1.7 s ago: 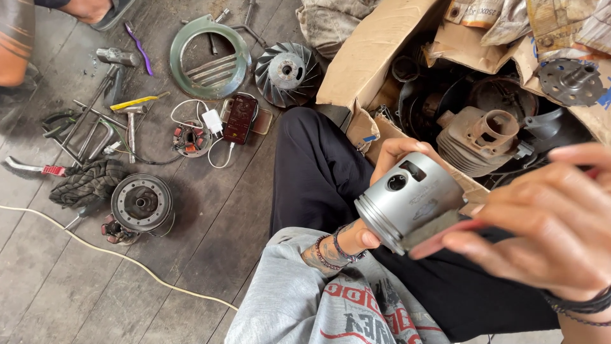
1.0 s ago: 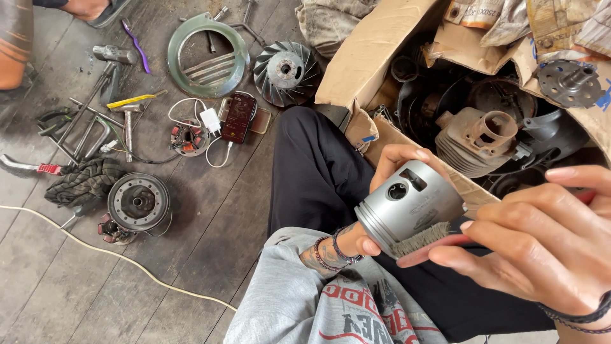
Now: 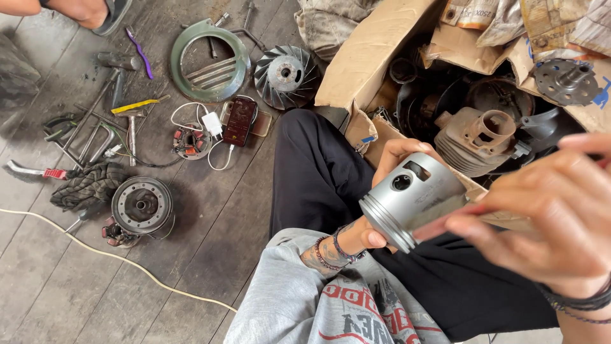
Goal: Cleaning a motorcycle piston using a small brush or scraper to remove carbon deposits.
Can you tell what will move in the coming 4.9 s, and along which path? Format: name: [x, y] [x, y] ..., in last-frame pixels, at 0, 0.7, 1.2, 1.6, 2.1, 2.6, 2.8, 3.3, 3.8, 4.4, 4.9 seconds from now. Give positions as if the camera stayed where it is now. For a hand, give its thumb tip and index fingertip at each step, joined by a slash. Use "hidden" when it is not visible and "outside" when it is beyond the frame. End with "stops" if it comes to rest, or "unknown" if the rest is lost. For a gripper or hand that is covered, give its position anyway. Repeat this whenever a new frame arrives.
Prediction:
silver metal piston: [412, 202] [412, 198] [407, 204] [405, 205] [400, 209] [392, 206] [397, 205] [406, 211] [409, 211] [406, 211] [410, 204]
red-handled wire brush: [463, 214] [469, 202] [451, 221] [451, 214] [443, 237] [459, 225] [443, 240] [470, 228] [466, 231] [475, 215] [455, 223]
left hand: [384, 245]/[423, 150] [383, 242]/[418, 148] [379, 248]/[413, 151] [387, 243]/[410, 151] [368, 249]/[409, 157] [357, 242]/[404, 153] [360, 243]/[410, 152] [368, 250]/[423, 159] [372, 252]/[425, 159] [368, 253]/[424, 159] [376, 248]/[418, 155]
right hand: [445, 203]/[481, 202] [452, 189]/[491, 197] [426, 210]/[463, 212] [429, 203]/[461, 201] [418, 229]/[453, 225] [444, 216]/[475, 215] [424, 231]/[458, 225] [466, 230]/[492, 226] [452, 226]/[491, 211] [463, 213]/[502, 199] [440, 217]/[469, 211]

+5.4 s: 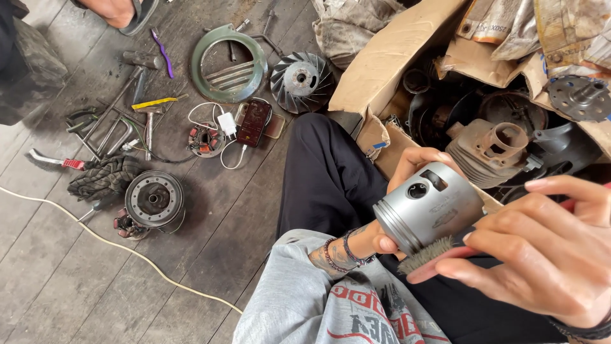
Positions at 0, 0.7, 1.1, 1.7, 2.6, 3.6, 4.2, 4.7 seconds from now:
silver metal piston: [428, 209] [430, 205] [433, 210] [430, 206] [424, 201] [430, 196] [433, 195] [489, 228]
red-handled wire brush: [454, 253] [466, 238] [478, 229] [461, 240] [484, 220] [474, 228] [548, 188] [589, 214]
left hand: [393, 250]/[439, 161] [398, 243]/[441, 156] [400, 249]/[446, 160] [397, 246]/[440, 157] [387, 234]/[437, 155] [388, 228]/[447, 150] [458, 166]/[476, 169] [482, 276]/[495, 179]
right hand: [437, 245]/[472, 242] [447, 234]/[480, 226] [462, 222]/[497, 220] [444, 230]/[480, 227] [467, 209]/[496, 212] [460, 220]/[487, 216] [552, 179]/[569, 169] [598, 214]/[606, 208]

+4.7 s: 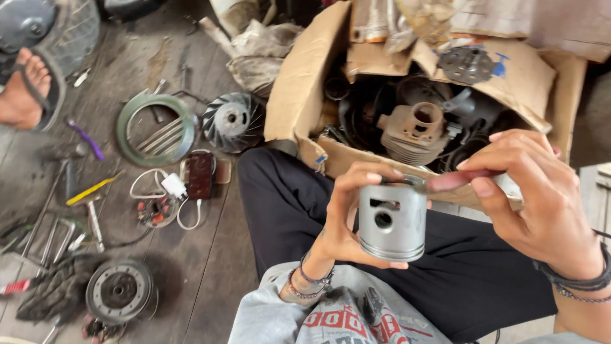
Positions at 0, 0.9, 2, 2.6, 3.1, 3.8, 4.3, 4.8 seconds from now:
silver metal piston: [392, 220] [439, 228] [486, 183] [498, 182] [497, 187] [495, 185] [481, 197] [426, 215]
red-handled wire brush: [465, 177] [494, 198] [511, 193] [523, 192] [533, 182] [538, 178] [517, 177] [466, 194]
left hand: [405, 263]/[378, 177] [451, 263]/[435, 193] [483, 219]/[501, 188] [490, 217]/[493, 191] [475, 226]/[484, 202] [469, 218]/[489, 200] [469, 233]/[477, 194] [432, 260]/[419, 175]
right hand: [471, 174]/[474, 168] [454, 279]/[475, 179] [487, 206]/[479, 163] [490, 208]/[497, 158] [493, 216]/[498, 163] [485, 215]/[500, 157] [498, 217]/[475, 167] [447, 243]/[435, 185]

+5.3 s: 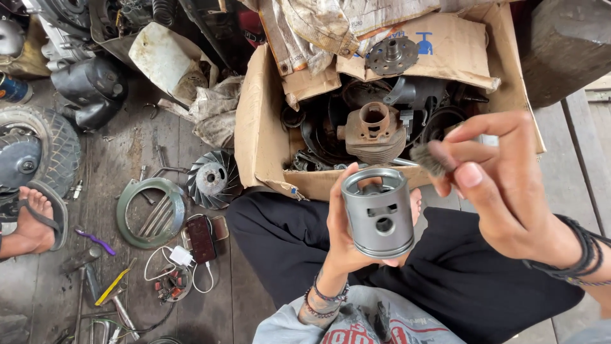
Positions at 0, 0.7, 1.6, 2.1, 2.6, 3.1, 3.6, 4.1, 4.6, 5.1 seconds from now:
silver metal piston: [378, 213] [349, 219] [370, 221] [370, 225] [371, 220] [366, 218] [363, 222] [363, 218] [368, 224] [361, 221]
red-handled wire brush: [440, 159] [377, 252] [420, 232] [426, 196] [413, 222] [405, 242] [424, 195] [414, 216] [423, 193] [390, 248]
left hand: [409, 239]/[355, 167] [351, 270]/[341, 175] [393, 257]/[353, 175] [384, 272]/[358, 177] [383, 268]/[359, 171] [377, 265]/[357, 170] [376, 267]/[350, 170] [373, 264]/[350, 167] [378, 270]/[358, 170] [370, 269]/[350, 169]
right hand: [463, 169]/[463, 137] [395, 252]/[393, 241] [420, 245]/[440, 224] [414, 209]/[437, 195] [397, 244]/[423, 223] [396, 266]/[420, 242] [406, 215]/[428, 196] [397, 234]/[418, 219] [415, 204]/[423, 187] [404, 252]/[409, 240]

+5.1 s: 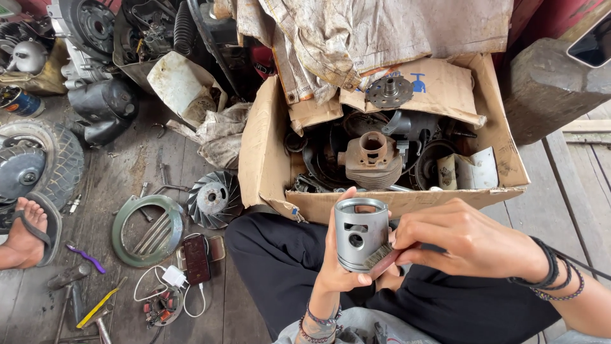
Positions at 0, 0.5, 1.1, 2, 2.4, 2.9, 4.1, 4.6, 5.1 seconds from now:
red-handled wire brush: [390, 258] [408, 217] [395, 262] [407, 212] [399, 236] [397, 253] [402, 232] [416, 217] [404, 240]
left hand: [371, 279]/[351, 188] [369, 270]/[355, 188] [373, 281]/[359, 190] [316, 261]/[383, 206] [319, 257]/[385, 209] [342, 277]/[382, 203] [377, 279]/[349, 189] [371, 285]/[361, 191] [366, 289]/[366, 194]
right hand: [402, 262]/[407, 250] [411, 228]/[417, 216] [410, 267]/[415, 257] [416, 215]/[416, 199] [412, 227]/[408, 224] [403, 258]/[401, 248] [410, 240]/[416, 229] [417, 224]/[424, 211] [412, 245]/[411, 233]

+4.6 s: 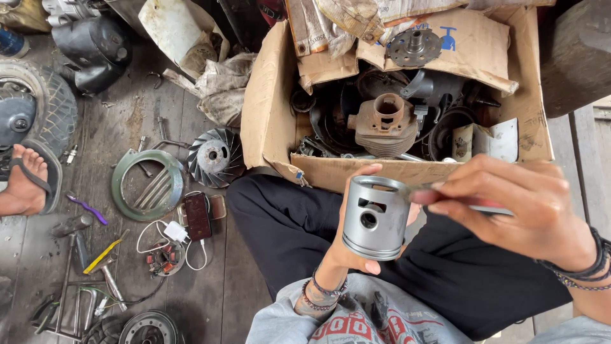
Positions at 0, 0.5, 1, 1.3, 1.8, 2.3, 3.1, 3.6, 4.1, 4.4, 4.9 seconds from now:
silver metal piston: [375, 218] [378, 220] [376, 211] [382, 219] [384, 219] [379, 216] [378, 208] [375, 209] [359, 202] [377, 223] [372, 216]
red-handled wire brush: [439, 198] [424, 222] [413, 239] [432, 201] [419, 232] [404, 254] [427, 189] [420, 193] [406, 226] [430, 186] [419, 201]
left hand: [382, 267]/[376, 165] [378, 271]/[383, 168] [392, 259]/[361, 161] [395, 267]/[370, 165] [397, 274]/[373, 166] [408, 251]/[373, 167] [356, 231]/[365, 160] [363, 224]/[366, 163] [345, 245]/[342, 157] [331, 229]/[370, 164] [365, 242]/[353, 160]
right hand: [439, 205]/[449, 192] [432, 229]/[433, 215] [429, 241]/[435, 227] [440, 211]/[452, 198] [432, 237]/[437, 218] [424, 257]/[425, 242] [432, 197]/[440, 183] [435, 199]/[436, 187] [425, 230]/[426, 216] [440, 194]/[445, 181] [434, 213]/[440, 196]

